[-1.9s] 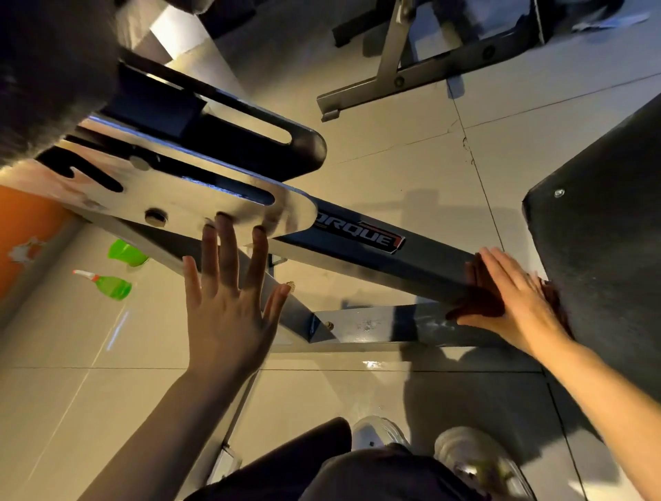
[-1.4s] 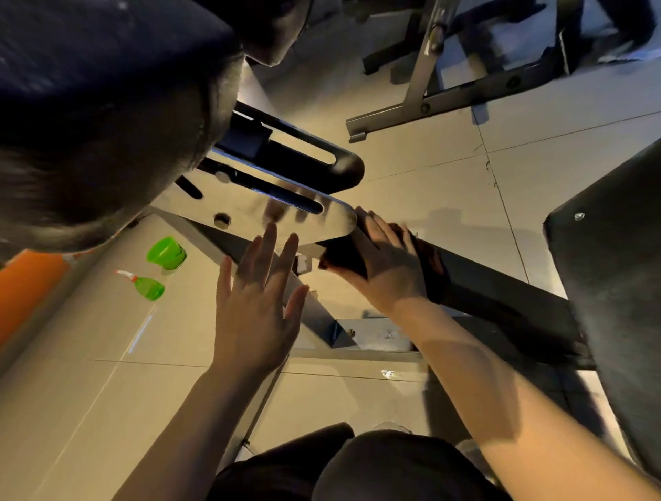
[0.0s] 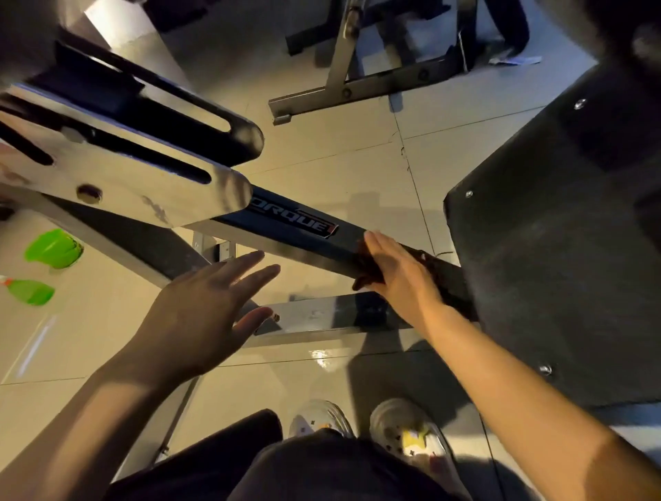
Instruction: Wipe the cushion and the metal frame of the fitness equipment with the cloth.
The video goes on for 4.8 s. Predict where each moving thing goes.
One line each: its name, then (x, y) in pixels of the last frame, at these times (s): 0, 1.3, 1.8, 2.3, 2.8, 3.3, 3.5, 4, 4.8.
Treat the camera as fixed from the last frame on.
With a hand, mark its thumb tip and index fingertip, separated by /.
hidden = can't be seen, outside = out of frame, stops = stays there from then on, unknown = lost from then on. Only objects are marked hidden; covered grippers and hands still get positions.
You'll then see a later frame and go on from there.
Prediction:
dark reddish-brown cloth: (384, 271) (466, 308) (446, 296) (398, 284) (269, 297) hidden hidden (160, 395) (186, 279)
left hand: (269, 313)/(268, 275) (340, 316)/(335, 272) (337, 300)/(344, 263) (334, 289)/(336, 252) (205, 215)/(222, 206) unknown
right hand: (363, 277)/(365, 229) (478, 240)/(483, 255) (452, 311)/(435, 261) (391, 287)/(389, 245) (265, 320)/(247, 238) unknown

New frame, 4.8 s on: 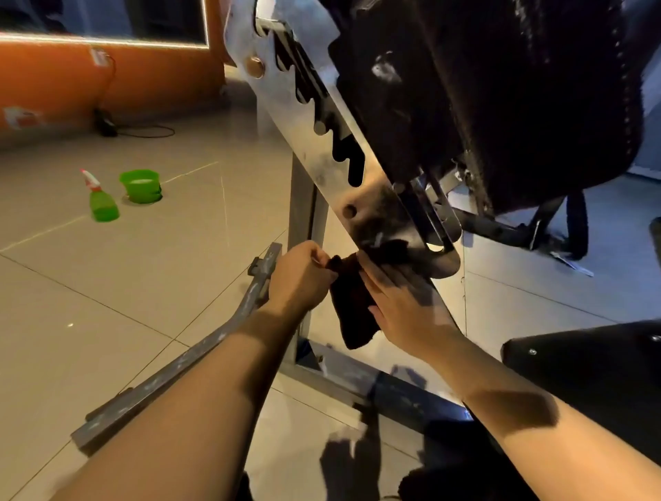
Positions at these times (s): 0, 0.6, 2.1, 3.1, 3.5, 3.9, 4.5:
dark reddish-brown cloth: (354, 300) (358, 260) (344, 287) (639, 396) outside outside outside
left hand: (331, 267)/(328, 266) (329, 238)/(329, 235) (314, 255)/(313, 253) outside unknown
right hand: (371, 311)/(367, 266) (375, 275)/(379, 225) (373, 300)/(350, 262) outside outside outside unknown

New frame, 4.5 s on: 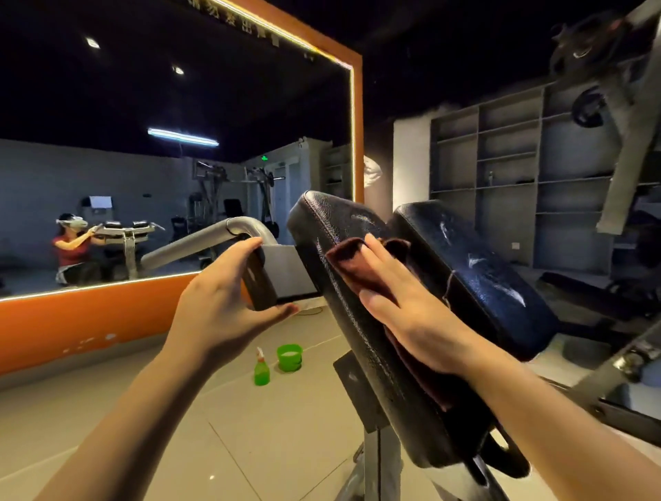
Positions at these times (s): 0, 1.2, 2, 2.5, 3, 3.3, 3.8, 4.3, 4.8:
dark reddish-brown cloth: (377, 289) (359, 247) (352, 266) (422, 311) (373, 300) (336, 269) (373, 305) (367, 304) (329, 252)
left hand: (304, 305)/(265, 237) (303, 301)/(264, 242) (306, 298)/(263, 235) (300, 296)/(266, 241) (300, 293)/(272, 253) (297, 291)/(273, 250) (293, 291)/(269, 250) stops
right hand: (361, 293)/(355, 235) (338, 203)/(336, 182) (327, 223)/(320, 189) (389, 264)/(383, 231) (351, 283)/(331, 239) (296, 237)/(292, 207) (356, 336)/(341, 288) (354, 343)/(341, 291) (309, 250)/(299, 210)

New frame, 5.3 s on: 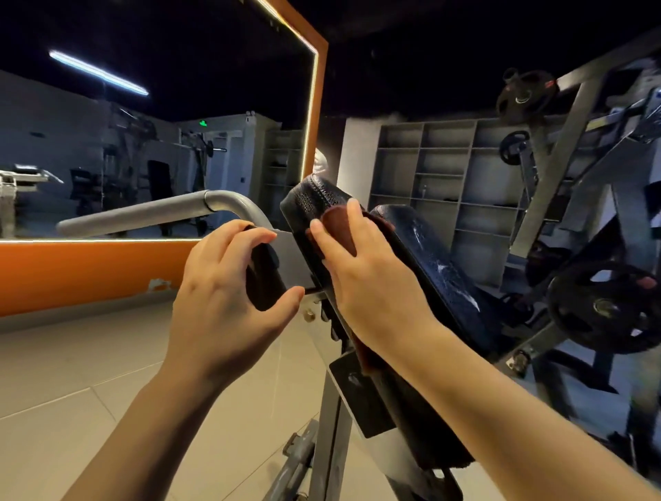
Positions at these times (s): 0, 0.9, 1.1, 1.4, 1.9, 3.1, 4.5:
dark reddish-brown cloth: (351, 269) (344, 250) (400, 341) (360, 274) (406, 345) (457, 401) (350, 235)
left hand: (305, 289)/(274, 239) (311, 289)/(277, 235) (310, 288)/(277, 237) (309, 288)/(277, 237) (308, 290)/(269, 233) (458, 329)/(422, 321) (310, 313)/(277, 237)
right hand: (333, 269)/(323, 219) (330, 260)/(317, 209) (402, 375)/(374, 324) (336, 250)/(326, 209) (391, 383)/(372, 327) (472, 351)/(463, 309) (309, 246)/(329, 174)

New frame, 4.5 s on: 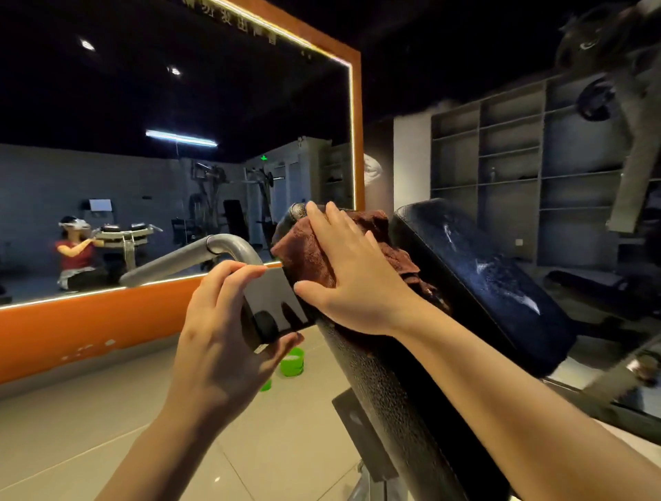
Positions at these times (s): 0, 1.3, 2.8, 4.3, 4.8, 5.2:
dark reddish-brown cloth: (336, 256) (308, 258) (355, 366) (326, 294) (371, 377) (343, 324)
left hand: (301, 341)/(261, 270) (302, 327)/(260, 253) (300, 336)/(259, 261) (299, 331)/(261, 271) (300, 337)/(258, 275) (308, 336)/(265, 275)
right hand: (292, 274)/(306, 199) (290, 267)/(271, 219) (329, 334)/(317, 332) (306, 253)/(294, 256) (372, 373)/(381, 288) (329, 292)/(334, 226)

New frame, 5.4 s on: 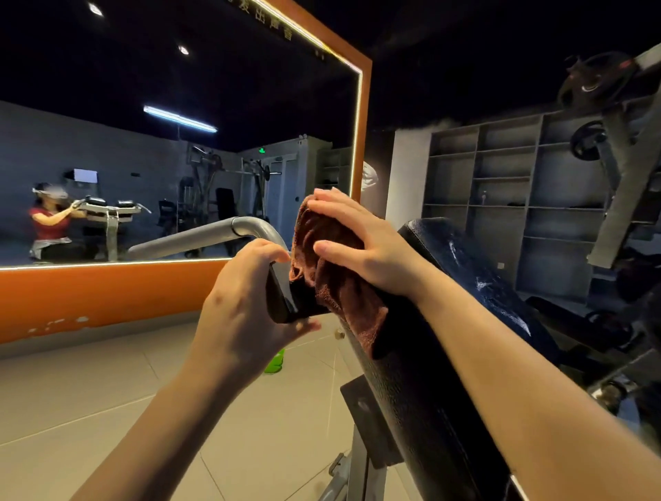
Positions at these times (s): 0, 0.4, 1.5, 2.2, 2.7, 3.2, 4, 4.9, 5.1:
dark reddish-brown cloth: (336, 279) (381, 374) (398, 364) outside outside outside outside outside outside
left hand: (324, 326)/(289, 259) (308, 337)/(277, 253) (305, 333)/(281, 258) outside outside outside outside outside outside
right hand: (315, 243)/(305, 205) (376, 374)/(348, 360) (396, 371)/(394, 279) outside/(454, 476) outside outside outside outside outside

